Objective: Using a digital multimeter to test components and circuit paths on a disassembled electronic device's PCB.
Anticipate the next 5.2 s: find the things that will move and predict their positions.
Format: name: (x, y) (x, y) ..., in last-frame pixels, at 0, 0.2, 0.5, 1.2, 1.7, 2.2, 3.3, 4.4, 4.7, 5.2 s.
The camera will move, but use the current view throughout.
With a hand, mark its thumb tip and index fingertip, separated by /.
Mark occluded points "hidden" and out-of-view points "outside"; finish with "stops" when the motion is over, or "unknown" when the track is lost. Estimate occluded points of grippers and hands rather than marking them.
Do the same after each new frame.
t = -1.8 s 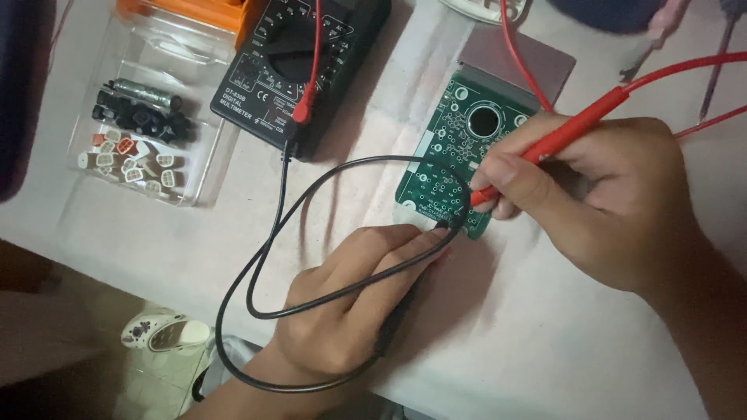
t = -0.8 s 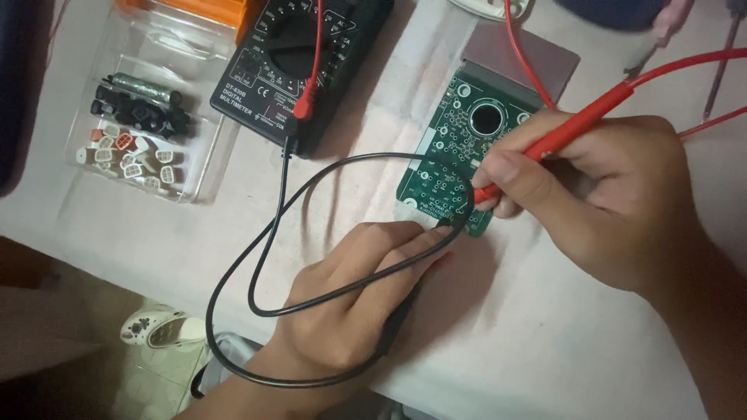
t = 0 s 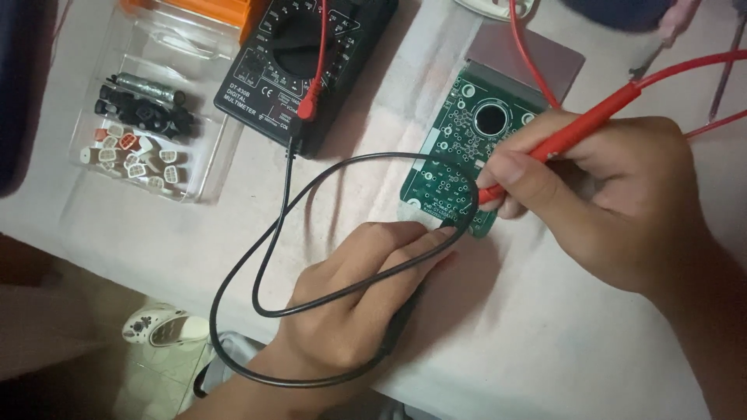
red multimeter probe: (566, 138) (566, 138) (589, 137) (561, 150) (560, 152) (560, 152) (559, 149) (578, 142) (555, 163) (549, 167)
black multimeter probe: (414, 294) (414, 293) (393, 290) (391, 284) (391, 283) (393, 279) (392, 280) (357, 276) (354, 264) (361, 265)
left hand: (441, 255)/(447, 224) (443, 254)/(446, 224) (434, 254)/(435, 229) (423, 249)/(435, 223) (429, 246)/(436, 224) (430, 245)/(436, 223) (426, 244)/(436, 228) (394, 251)/(403, 224) (389, 244)/(403, 222) (400, 240)/(409, 222)
right hand: (500, 157)/(492, 173) (500, 158)/(493, 175) (513, 149)/(495, 168) (495, 159)/(487, 177) (494, 161)/(487, 177) (495, 160)/(488, 179) (498, 160)/(487, 181) (503, 141)/(489, 151) (479, 162)/(471, 170) (470, 174)/(478, 193)

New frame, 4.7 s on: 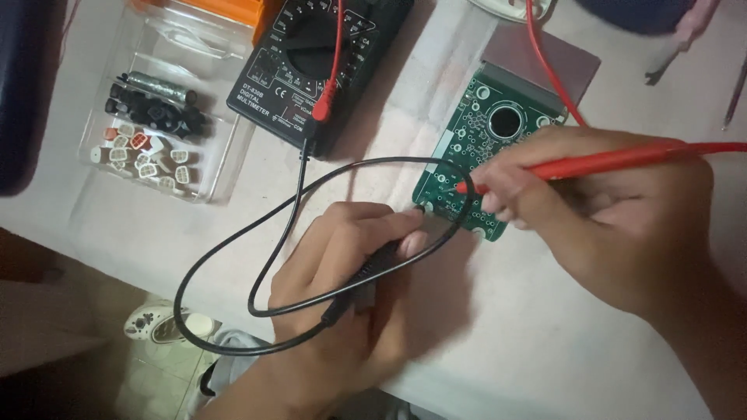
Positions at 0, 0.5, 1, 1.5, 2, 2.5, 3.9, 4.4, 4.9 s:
red multimeter probe: (572, 167) (566, 171) (566, 200) (570, 168) (582, 164) (582, 163) (560, 171) (636, 178) outside
black multimeter probe: (369, 268) (376, 269) (356, 265) (226, 189) (324, 212) (377, 237) (390, 219) (538, 175) (730, 101)
left hand: (405, 248)/(418, 226) (416, 244)/(424, 226) (392, 294)/(400, 260) (269, 213)/(318, 289) (392, 197)/(413, 159) (437, 232)/(468, 170) (418, 216)/(460, 175) (586, 231)/(493, 209) unknown
right hand: (494, 165)/(485, 173) (484, 177)/(492, 196) (507, 195)/(500, 214) (508, 173)/(493, 186) (521, 171)/(490, 179) (521, 170)/(490, 175) (508, 177)/(496, 185) (684, 198)/(485, 185) outside/(700, 88)

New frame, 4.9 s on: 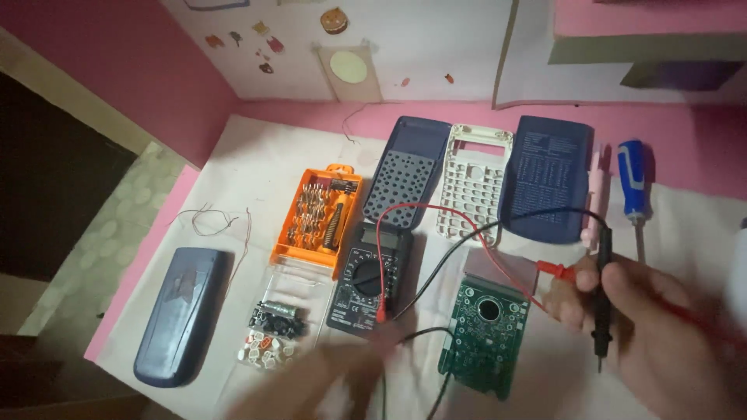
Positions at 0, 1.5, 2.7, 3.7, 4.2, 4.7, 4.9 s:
red multimeter probe: (619, 292) (616, 267) (622, 274) hidden hidden (663, 340) hidden
black multimeter probe: (603, 297) (586, 285) (591, 296) hidden hidden (550, 409) (550, 409)
black digital multimeter: (370, 280) (378, 281) (372, 283) (363, 273) (353, 279) stops
right hand: (607, 267)/(585, 290) (579, 250)/(557, 273) (581, 258)/(560, 277) unknown

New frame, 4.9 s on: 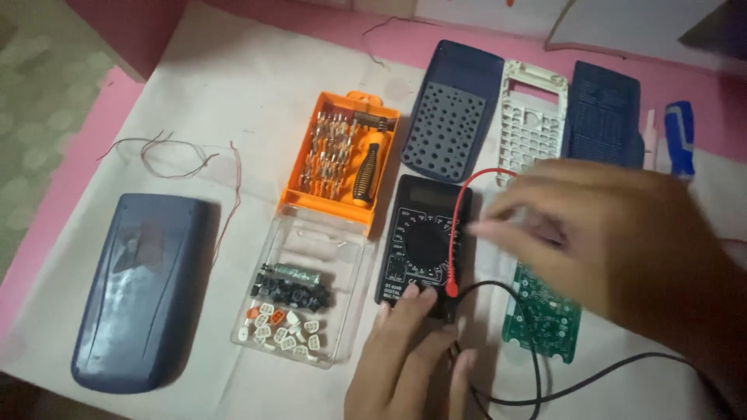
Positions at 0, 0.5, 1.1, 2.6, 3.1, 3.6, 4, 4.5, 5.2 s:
red multimeter probe: hidden hidden hidden (696, 301) (670, 273) (709, 239) (660, 204) (609, 243) (599, 258)
black multimeter probe: (718, 394) (718, 394) (718, 394) (718, 394) outside outside outside (567, 380) (542, 358)
black digital multimeter: (425, 245) (420, 242) (423, 247) (447, 240) stops
left hand: (462, 347)/(461, 334) (468, 346)/(453, 324) (466, 355)/(443, 325) (516, 304)/(515, 276) outside outside outside (586, 373)/(581, 363) (565, 371)/(563, 352)
right hand: (484, 240)/(496, 229) (415, 243)/(476, 253) (421, 238)/(474, 259) outside (695, 319)/(705, 328) (709, 273)/(692, 277) (666, 226)/(629, 234) (601, 264)/(585, 267) (585, 274)/(579, 275)

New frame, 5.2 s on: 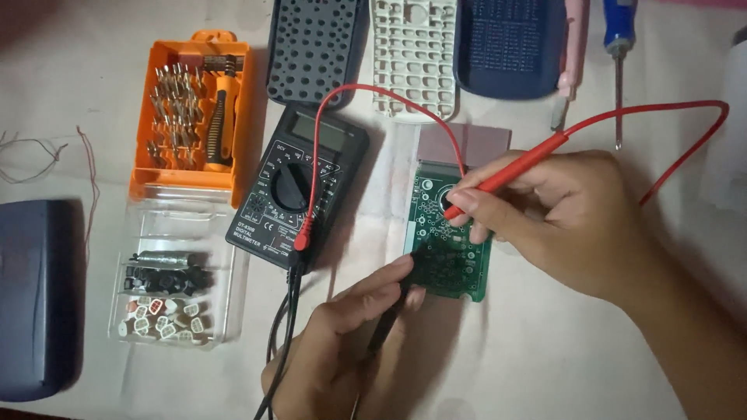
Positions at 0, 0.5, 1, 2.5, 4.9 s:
left hand: (415, 324)/(407, 303) (410, 320)/(407, 297) (413, 302)/(410, 298) (404, 282)/(414, 273) unknown

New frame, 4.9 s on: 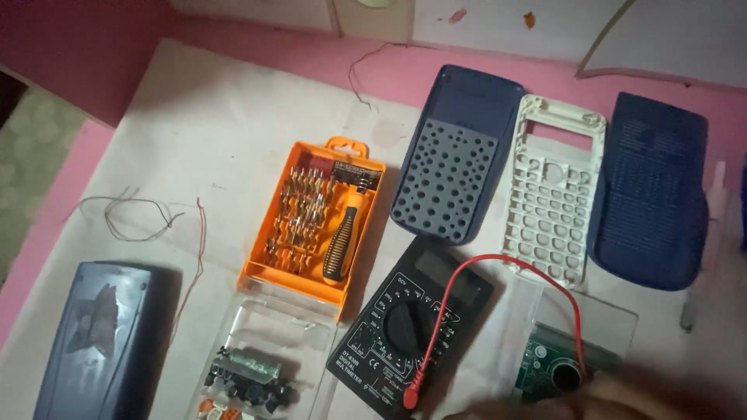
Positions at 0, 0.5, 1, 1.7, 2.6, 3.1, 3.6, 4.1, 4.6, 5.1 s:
red multimeter probe: hidden hidden outside outside outside (675, 401) (692, 393) (662, 407) (662, 410) (661, 417)

